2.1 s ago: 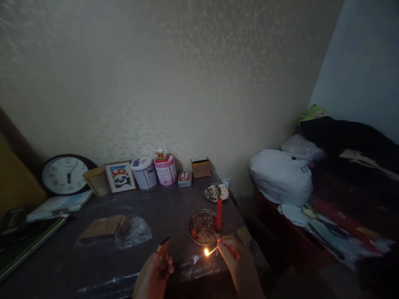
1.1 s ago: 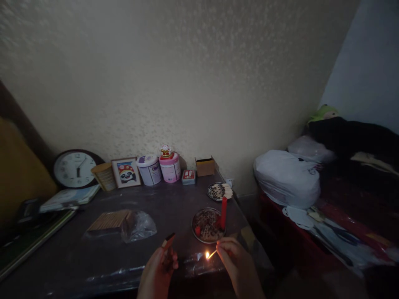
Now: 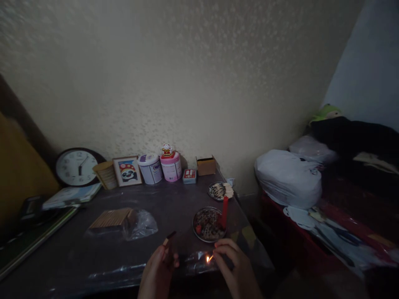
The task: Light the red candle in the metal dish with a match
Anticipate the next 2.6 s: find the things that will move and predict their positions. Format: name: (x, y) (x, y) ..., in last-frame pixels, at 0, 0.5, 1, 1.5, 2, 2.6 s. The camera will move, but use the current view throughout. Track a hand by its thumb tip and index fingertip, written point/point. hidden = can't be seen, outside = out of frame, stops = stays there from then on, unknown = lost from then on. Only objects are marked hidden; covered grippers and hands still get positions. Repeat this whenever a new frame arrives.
wooden match: (211, 257) (212, 256) (209, 239) (208, 225) (205, 223) (204, 223)
small brown matchbox: (170, 239) (170, 240) (167, 238) (163, 236) stops
left hand: (167, 245)/(172, 241) (164, 245)/(170, 238) (160, 245)/(166, 240) (160, 240)/(165, 236) (158, 240)/(166, 237) (156, 241)/(162, 243)
right hand: (216, 252)/(213, 256) (216, 252)/(214, 257) (215, 234)/(213, 242) (214, 226)/(211, 230) (211, 223)/(209, 225) (209, 223)/(206, 225)

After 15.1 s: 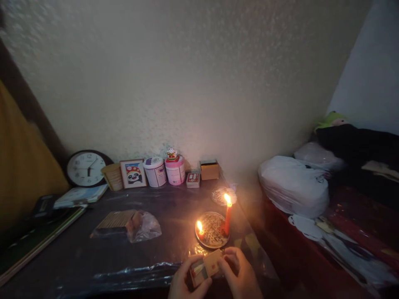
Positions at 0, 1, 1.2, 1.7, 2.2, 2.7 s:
small brown matchbox: (210, 265) (204, 284) (204, 285) (212, 276) (213, 270) hidden
wooden match: hidden hidden hidden (223, 254) (227, 251) (216, 267)
left hand: (207, 277)/(205, 260) (217, 290)/(215, 273) (217, 292)/(215, 273) (214, 291)/(213, 270) (209, 279)/(205, 265) unknown
right hand: (219, 256)/(221, 254) (213, 279)/(209, 290) (214, 282)/(211, 294) (222, 255)/(222, 261) (227, 251)/(225, 259) (216, 261)/(216, 270)

